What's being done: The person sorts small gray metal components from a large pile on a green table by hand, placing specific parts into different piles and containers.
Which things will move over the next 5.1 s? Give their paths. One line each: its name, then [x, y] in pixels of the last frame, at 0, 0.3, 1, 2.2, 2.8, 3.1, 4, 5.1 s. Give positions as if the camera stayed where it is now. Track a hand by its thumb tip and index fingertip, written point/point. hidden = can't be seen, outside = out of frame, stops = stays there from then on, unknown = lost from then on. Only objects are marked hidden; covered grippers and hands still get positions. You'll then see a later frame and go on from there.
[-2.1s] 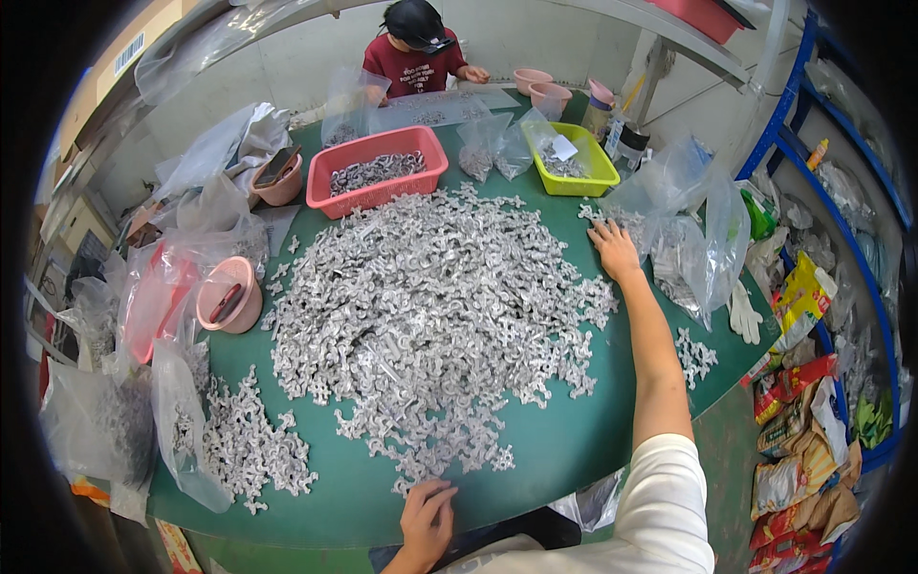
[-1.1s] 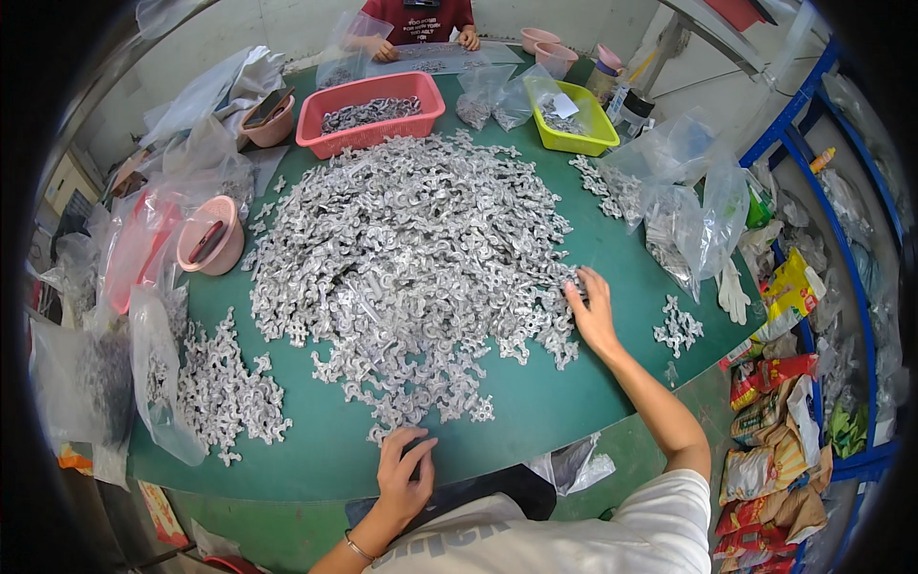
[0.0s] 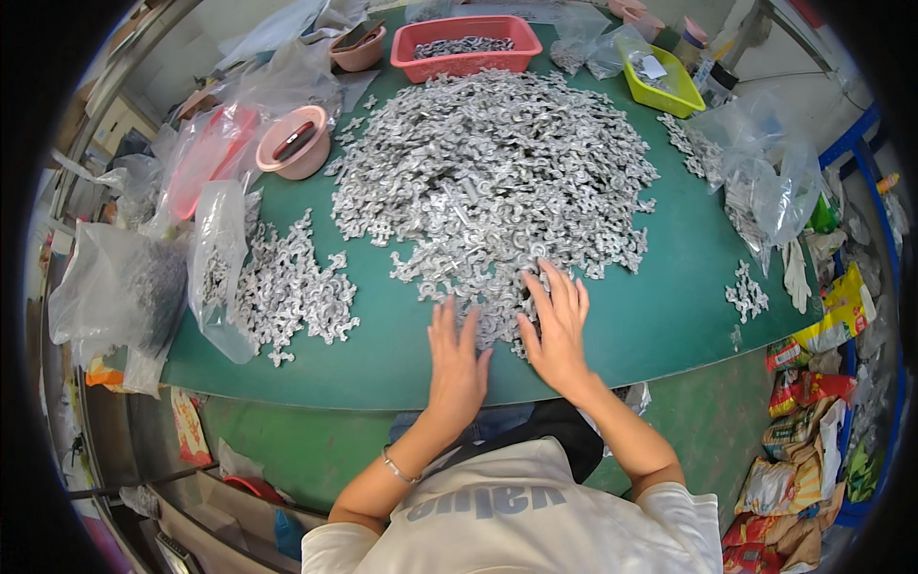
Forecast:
gray metal component: hidden hidden [570, 290] [536, 368] [565, 371] [579, 379] [577, 387] [593, 391]
left hand: [486, 351]/[476, 311] [488, 349]/[477, 309] [478, 362]/[476, 330] [502, 366]/[512, 372] [534, 388]/[542, 384] [549, 400]/[557, 395] [572, 395]/[580, 377] [576, 417]/[590, 382]
right hand: [526, 318]/[536, 272] [537, 307]/[542, 289] [583, 295]/[583, 293] [559, 350]/[551, 366] [587, 344]/[579, 366] [602, 347]/[593, 375] [588, 374]/[592, 384] [614, 357]/[607, 386]

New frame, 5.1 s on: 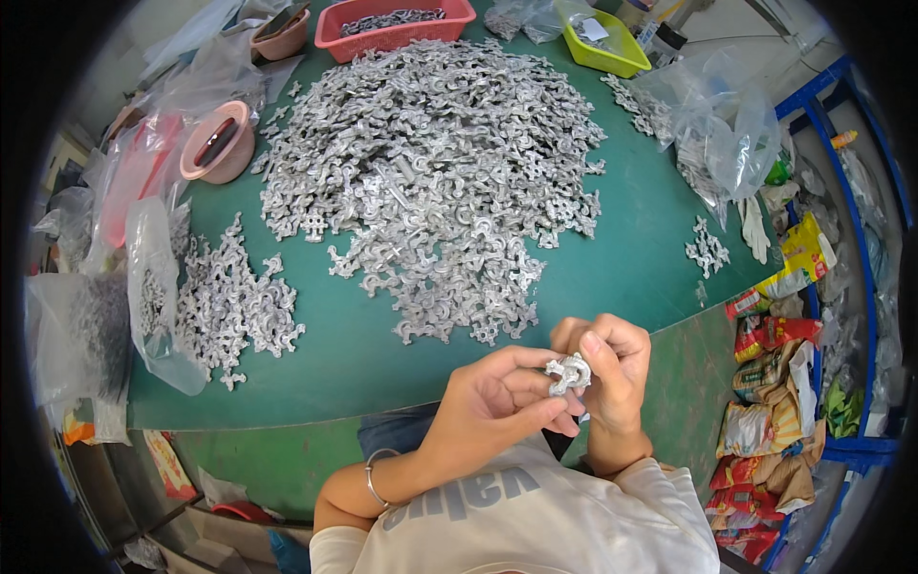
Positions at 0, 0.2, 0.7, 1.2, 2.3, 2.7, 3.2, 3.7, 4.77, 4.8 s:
gray metal component: [568, 375] [569, 378] [570, 380] [569, 373] [554, 373] [554, 372] [582, 323] [584, 277] hidden hidden
gray metal component: hidden hidden hidden hidden hidden hidden hidden [552, 273] [534, 345] [533, 345]
left hand: [553, 404]/[563, 364] [556, 411]/[565, 361] [559, 417]/[566, 363] [548, 400]/[564, 368] [541, 399]/[526, 333] [540, 398]/[527, 332] [533, 381]/[540, 344] [494, 369]/[503, 346] [500, 363]/[511, 361] [499, 363]/[510, 361]
right hand: [587, 335]/[582, 366] [588, 334]/[592, 371] [589, 334]/[594, 374] [588, 333]/[586, 368] [572, 361]/[551, 346] [572, 360]/[549, 343] [611, 294]/[588, 302] [559, 267]/[565, 267] [553, 318]/[555, 330] [553, 318]/[556, 330]

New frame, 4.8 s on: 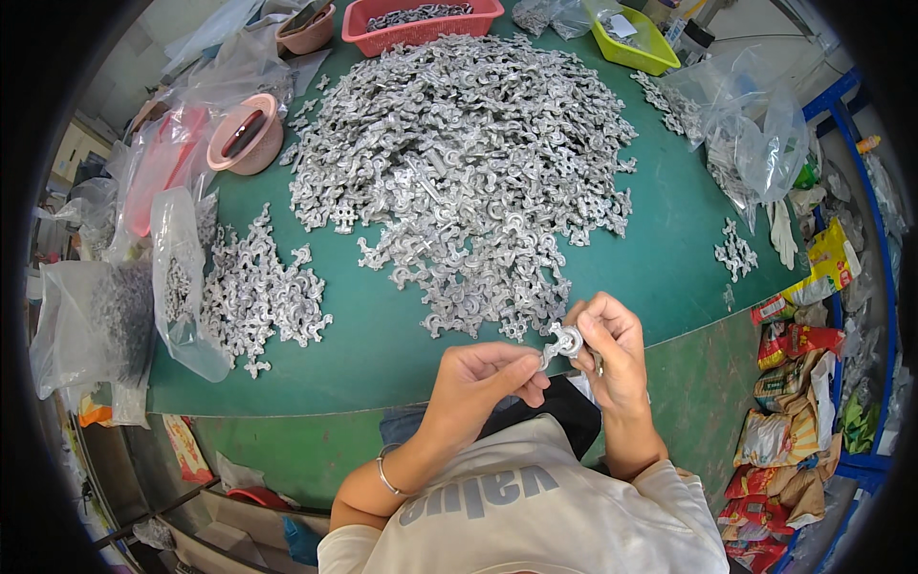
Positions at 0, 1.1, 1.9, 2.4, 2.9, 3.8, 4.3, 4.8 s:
gray metal component: [562, 343] [588, 347] [588, 367] [592, 311] hidden hidden hidden hidden
gray metal component: hidden hidden hidden hidden hidden [558, 319] [568, 347] [567, 345]
left hand: [528, 360]/[539, 359] [567, 369]/[569, 351] [562, 392]/[561, 369] [550, 351]/[548, 319] [539, 357]/[541, 331] [532, 339]/[530, 309] [524, 344]/[533, 340] [527, 351]/[544, 349]
right hand: [583, 317]/[585, 329] [624, 314]/[582, 305] [628, 330]/[580, 334] [621, 297]/[595, 302] [627, 287]/[631, 272] [569, 340]/[567, 310] [573, 355]/[585, 332] [591, 330]/[590, 337]

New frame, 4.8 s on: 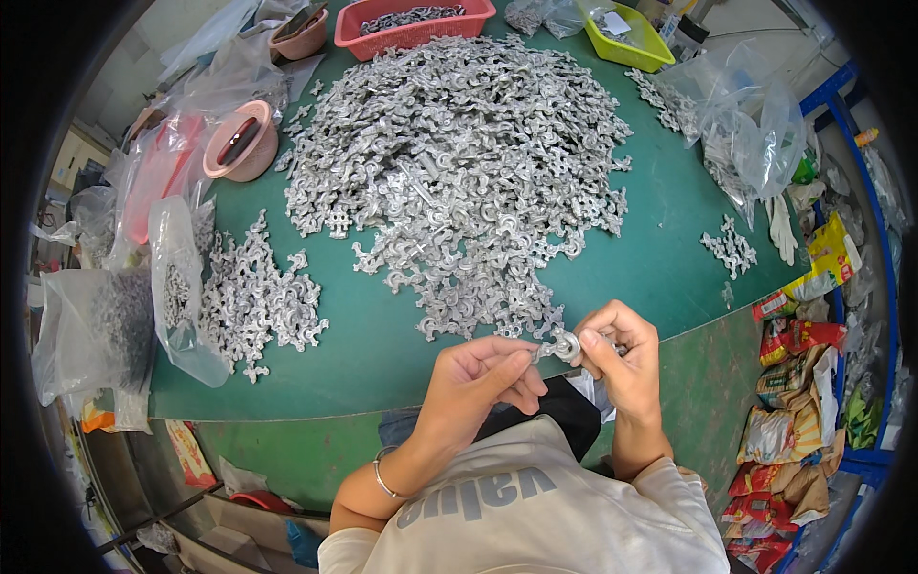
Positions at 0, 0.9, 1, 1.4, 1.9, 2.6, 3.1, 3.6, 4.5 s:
gray metal component: [559, 347] [450, 312] [342, 302] hidden hidden hidden hidden hidden hidden
gray metal component: hidden hidden hidden [553, 279] [530, 351] [532, 366] [540, 370] hidden hidden
gray metal component: hidden hidden hidden hidden [548, 317] [548, 317] [548, 317] [550, 316] [522, 371]
left hand: [520, 354]/[536, 351] [424, 332]/[434, 328] [333, 334]/[337, 319] [374, 343]/[348, 316] [505, 370]/[507, 346] [500, 359]/[507, 381] [506, 368]/[515, 385] [329, 332]/[326, 317] [505, 382]/[511, 374]
right hand: [584, 332]/[584, 339] [588, 302]/[586, 292] [581, 299]/[582, 284] [569, 296]/[573, 287] [552, 354]/[555, 337] [558, 344]/[557, 356] [566, 340]/[567, 361] [559, 333]/[566, 307] [546, 369]/[540, 360]

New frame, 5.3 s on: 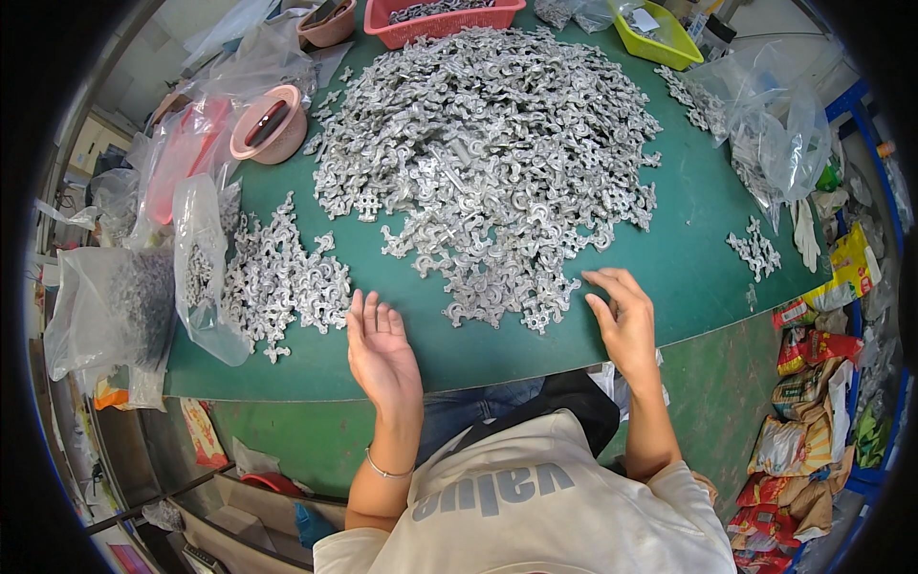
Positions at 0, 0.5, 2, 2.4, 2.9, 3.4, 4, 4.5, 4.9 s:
gray metal component: hidden [594, 297] [568, 356] [564, 354] [551, 348] [356, 297] hidden hidden hidden
gray metal component: hidden hidden hidden hidden hidden hidden [561, 348] [574, 363] [576, 367]
left hand: [351, 316]/[364, 293] [458, 323]/[459, 300] [537, 356]/[542, 354] [532, 340]/[541, 353] [515, 335]/[522, 344] [333, 310]/[344, 313] [543, 323]/[543, 333] [563, 337]/[566, 339] [569, 338]/[571, 344]
right hand: [588, 300]/[589, 280] [615, 307]/[622, 293] [588, 353]/[594, 352] [590, 347]/[592, 359] [584, 348]/[585, 354] [578, 289]/[583, 270] [579, 368]/[576, 373] [572, 393]/[575, 389] [567, 404]/[574, 392]

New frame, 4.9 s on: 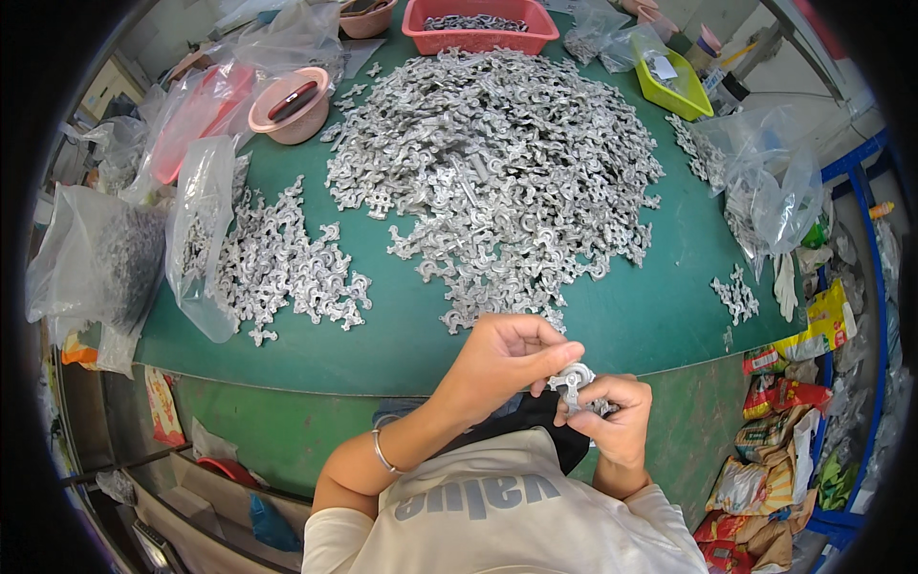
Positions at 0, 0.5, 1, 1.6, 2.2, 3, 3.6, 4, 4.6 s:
gray metal component: [572, 382] [586, 372] [582, 398] [583, 397] [604, 324] hidden hidden hidden hidden
gray metal component: hidden hidden hidden hidden hidden [563, 366] [567, 369] [573, 375] [335, 306]
left hand: [571, 354]/[571, 360] [572, 371]/[582, 355] [571, 404]/[576, 371] [567, 399]/[575, 370] [484, 330]/[487, 316] [536, 369]/[544, 344] [534, 383]/[535, 364] [544, 394]/[542, 376] [340, 318]/[338, 300]
right hand: [558, 416]/[567, 406] [559, 408]/[574, 401] [610, 385]/[586, 371] [609, 375]/[591, 373] [577, 312]/[581, 304] [582, 349]/[573, 358] [595, 359]/[577, 348] [599, 356]/[578, 350] [556, 347]/[563, 328]

